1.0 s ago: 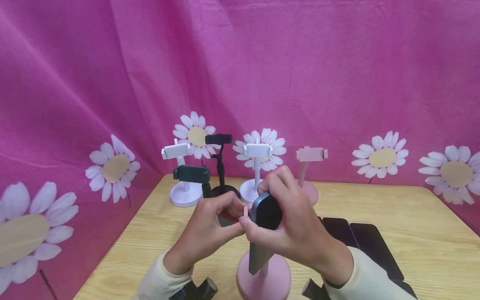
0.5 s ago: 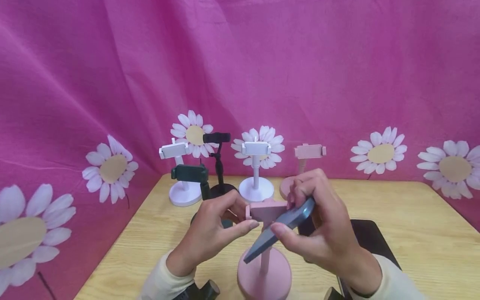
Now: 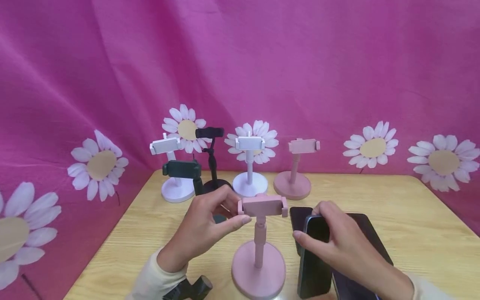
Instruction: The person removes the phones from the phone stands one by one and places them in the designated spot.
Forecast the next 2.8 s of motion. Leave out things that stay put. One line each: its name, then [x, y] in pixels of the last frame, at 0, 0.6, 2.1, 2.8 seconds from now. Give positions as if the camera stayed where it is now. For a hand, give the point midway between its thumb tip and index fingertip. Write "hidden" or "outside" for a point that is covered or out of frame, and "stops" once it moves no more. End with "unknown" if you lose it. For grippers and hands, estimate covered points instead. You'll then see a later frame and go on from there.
blue-edged smartphone: [315, 257] [310, 275] [311, 280] [311, 280]
pink phone stand: [259, 246] [260, 245] [260, 229] hidden
left hand: [248, 210] [247, 209] [251, 191] unknown
right hand: [303, 227] [303, 271] [306, 276] unknown

